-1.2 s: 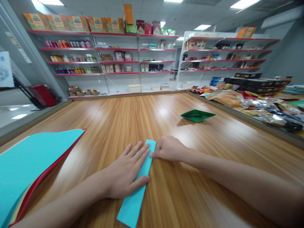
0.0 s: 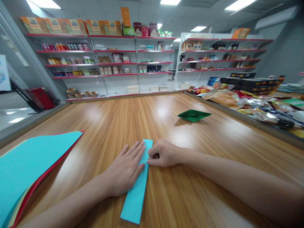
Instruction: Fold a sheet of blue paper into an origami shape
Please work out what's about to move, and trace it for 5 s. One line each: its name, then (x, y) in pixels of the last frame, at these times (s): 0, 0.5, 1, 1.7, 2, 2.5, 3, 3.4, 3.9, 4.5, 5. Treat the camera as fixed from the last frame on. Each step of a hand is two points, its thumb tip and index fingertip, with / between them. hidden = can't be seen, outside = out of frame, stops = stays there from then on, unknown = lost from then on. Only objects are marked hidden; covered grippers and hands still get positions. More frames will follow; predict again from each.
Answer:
folded blue origami paper: (140, 179) (139, 180) (137, 180) (139, 172) (137, 166) (135, 167) (133, 167) (131, 167) (130, 176) (131, 175) (132, 175)
left hand: (145, 165)/(147, 147) (145, 166)/(148, 148) (144, 166)/(145, 148) (143, 158)/(143, 143) unknown
right hand: (150, 161)/(157, 163) (149, 166)/(158, 168) (145, 187)/(154, 189) outside (145, 183)/(144, 186) (144, 168)/(150, 173) (141, 215)/(138, 217) (139, 177)/(146, 181) (140, 171)/(147, 173) (141, 158)/(147, 161) (142, 145)/(147, 149)

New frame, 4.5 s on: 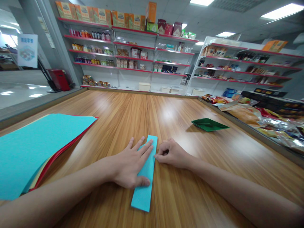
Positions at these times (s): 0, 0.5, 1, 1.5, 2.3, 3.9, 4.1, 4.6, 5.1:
folded blue origami paper: (147, 171) (148, 171) (148, 174) (149, 172) (148, 173) (137, 184) (136, 184) (135, 183) (142, 183)
left hand: (151, 185)/(156, 147) (152, 186)/(157, 146) (154, 190)/(157, 149) (155, 170)/(156, 147) (153, 170)/(154, 148) (142, 186)/(163, 173) (141, 185)/(163, 173) (144, 178)/(156, 179) (147, 183)/(166, 164)
right hand: (157, 157)/(162, 161) (158, 144)/(162, 149) (160, 134)/(163, 139) (159, 159)/(166, 163) (160, 196)/(165, 201) (149, 192)/(156, 189) (149, 192)/(155, 191) (142, 190)/(150, 191) (138, 209)/(144, 207)

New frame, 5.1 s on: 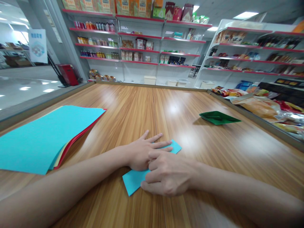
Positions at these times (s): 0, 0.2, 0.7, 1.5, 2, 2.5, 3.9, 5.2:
folded blue origami paper: (151, 166) (151, 166) (151, 167) (153, 150) (150, 140) (151, 146) (169, 127) (162, 135)
left hand: (156, 167)/(174, 151) (155, 168)/(174, 152) (155, 168)/(175, 152) (158, 140)/(163, 130) (153, 127)/(154, 119) (153, 115)/(150, 123) (169, 141)/(173, 126) (159, 128)/(151, 135)
right hand: (149, 186)/(154, 186) (147, 188)/(153, 187) (143, 191)/(148, 192) (154, 168)/(147, 169) (159, 139)/(157, 132) (155, 150)/(165, 157) (179, 115)/(177, 124) (169, 119)/(172, 125)

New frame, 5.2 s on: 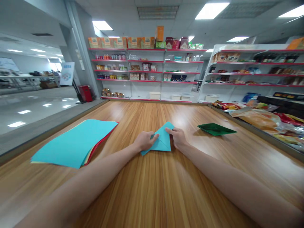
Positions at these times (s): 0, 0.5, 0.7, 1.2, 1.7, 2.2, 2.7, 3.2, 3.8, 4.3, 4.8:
folded blue origami paper: (161, 141) (160, 182) (149, 189) (154, 152) (159, 137) (166, 149) (160, 146) (161, 145) (159, 148) (158, 152) (161, 154)
left hand: (158, 136)/(153, 141) (152, 170)/(152, 162) (142, 177)/(148, 167) (150, 141)/(148, 143) (150, 129)/(146, 134) (163, 131)/(161, 133) (156, 125)/(156, 127) (160, 127)/(156, 133) (159, 128)/(156, 135) (163, 145)/(163, 146) (167, 140)/(161, 145)
right hand: (165, 129)/(168, 134) (156, 156)/(151, 155) unknown

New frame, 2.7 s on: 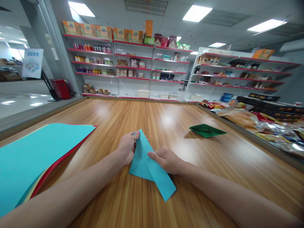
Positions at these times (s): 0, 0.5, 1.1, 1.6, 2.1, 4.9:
folded blue origami paper: (149, 165) (150, 164) (148, 169) (145, 179) (150, 179) (158, 168)
left hand: (143, 132)/(144, 135) (148, 135)/(144, 144) (148, 137)/(143, 147) (153, 167)/(153, 166) (159, 157)/(150, 164) unknown
right hand: (149, 154)/(163, 163) (151, 153)/(164, 162) (150, 156)/(159, 167) (153, 157)/(157, 166) (160, 140)/(166, 154) (156, 150)/(163, 160)

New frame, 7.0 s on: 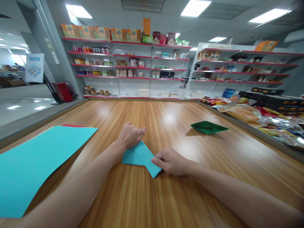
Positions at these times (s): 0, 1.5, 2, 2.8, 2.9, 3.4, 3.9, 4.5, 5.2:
folded blue origami paper: (141, 156) (158, 157) (160, 152) (162, 146) (160, 150) (159, 154) (159, 154) (164, 144) (163, 142)
left hand: (146, 129)/(137, 138) (164, 144)/(165, 148) (164, 147)/(163, 152) (162, 145)/(159, 155) (161, 142)/(159, 154) (162, 145)/(150, 152) (164, 153)/(163, 153) (160, 150)/(159, 154) (152, 149)/(155, 153)
right hand: (152, 160)/(165, 168) (164, 137)/(163, 140) (163, 141)/(163, 140) (163, 141)/(163, 139) (162, 144)/(161, 141) (162, 141)/(160, 138) (162, 139)/(161, 135) (165, 137)/(166, 134) (164, 139)/(164, 135)

